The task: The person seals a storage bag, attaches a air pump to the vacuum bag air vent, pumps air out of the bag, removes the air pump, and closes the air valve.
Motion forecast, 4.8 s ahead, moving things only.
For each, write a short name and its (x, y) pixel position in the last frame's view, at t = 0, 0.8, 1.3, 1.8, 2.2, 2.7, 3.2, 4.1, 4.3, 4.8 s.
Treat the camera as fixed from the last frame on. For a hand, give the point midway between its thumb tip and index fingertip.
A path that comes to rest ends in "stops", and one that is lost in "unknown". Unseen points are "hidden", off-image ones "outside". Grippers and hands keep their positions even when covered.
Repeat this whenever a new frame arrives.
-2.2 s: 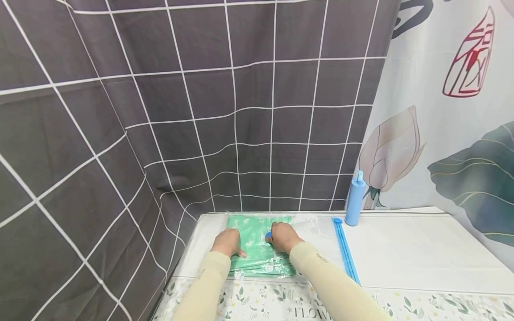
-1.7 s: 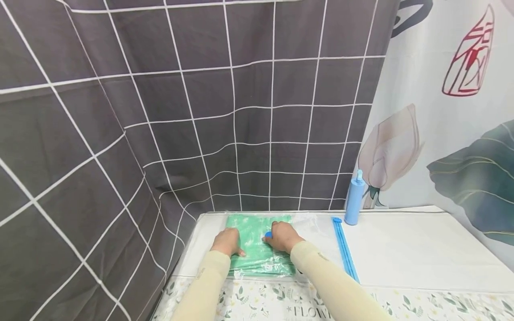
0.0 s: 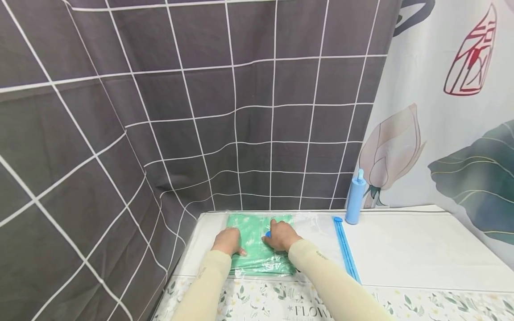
round blue valve cap: (269, 235) (268, 235) (269, 235) (269, 235) (269, 235) (269, 235) (269, 234) (269, 235) (269, 236) (279, 224)

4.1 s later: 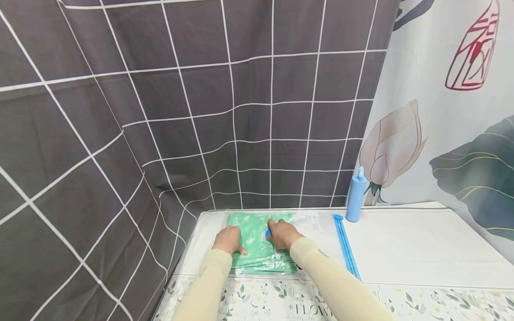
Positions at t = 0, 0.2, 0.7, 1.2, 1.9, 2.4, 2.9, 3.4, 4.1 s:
round blue valve cap: (269, 234) (269, 235) (279, 223) (359, 227) (368, 237) stops
light blue hand air pump: (356, 197) (356, 197) (356, 197) (356, 197) (356, 197) (356, 197) (356, 198) (349, 193) (277, 208)
right hand: (272, 234) (273, 235) (280, 226) (362, 227) (372, 241) (372, 226) (366, 193) (356, 190) (282, 202)

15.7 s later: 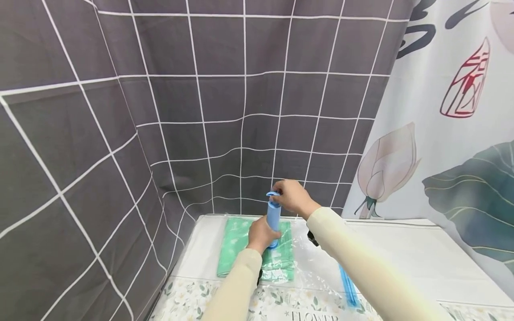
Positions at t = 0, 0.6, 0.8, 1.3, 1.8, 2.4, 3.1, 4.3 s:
right hand: (275, 198) (276, 181) (277, 167) (278, 152) (277, 171) (275, 198) (278, 174) (274, 198)

